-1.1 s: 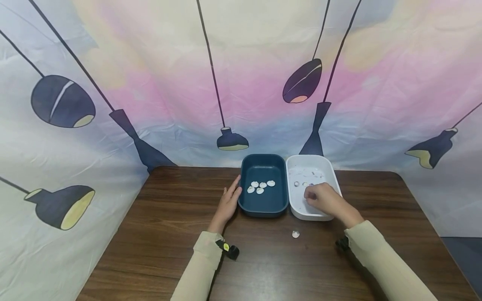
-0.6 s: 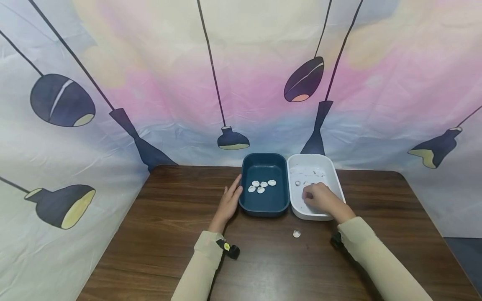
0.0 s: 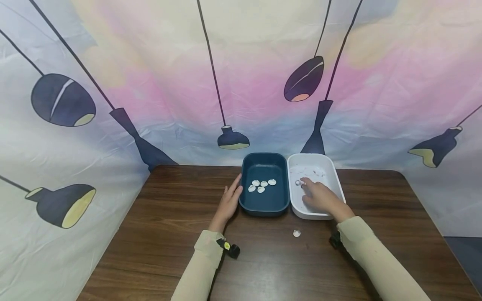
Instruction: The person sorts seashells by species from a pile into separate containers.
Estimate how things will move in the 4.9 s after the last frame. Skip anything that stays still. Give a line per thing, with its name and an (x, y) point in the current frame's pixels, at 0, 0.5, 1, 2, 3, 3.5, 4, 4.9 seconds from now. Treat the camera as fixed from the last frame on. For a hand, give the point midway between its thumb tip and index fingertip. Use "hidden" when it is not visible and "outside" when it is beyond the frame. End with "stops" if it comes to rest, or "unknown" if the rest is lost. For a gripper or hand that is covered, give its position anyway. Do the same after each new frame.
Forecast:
small white ridged seashell: (297, 233) (297, 233) (297, 233) (296, 234) (296, 240) (305, 225) (312, 207) (312, 200)
right hand: (297, 188) (299, 189) (295, 205) (288, 237) (292, 245) (297, 231) (306, 212) (306, 205)

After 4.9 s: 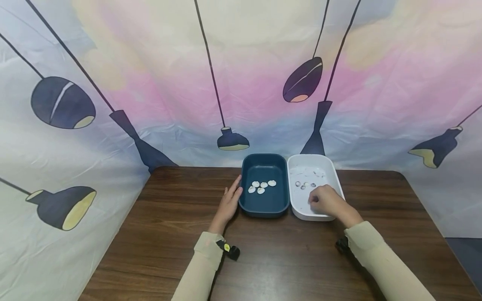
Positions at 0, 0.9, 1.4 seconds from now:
small white ridged seashell: (312, 201) (308, 187) (311, 187)
right hand: (306, 206) (305, 193) (307, 189)

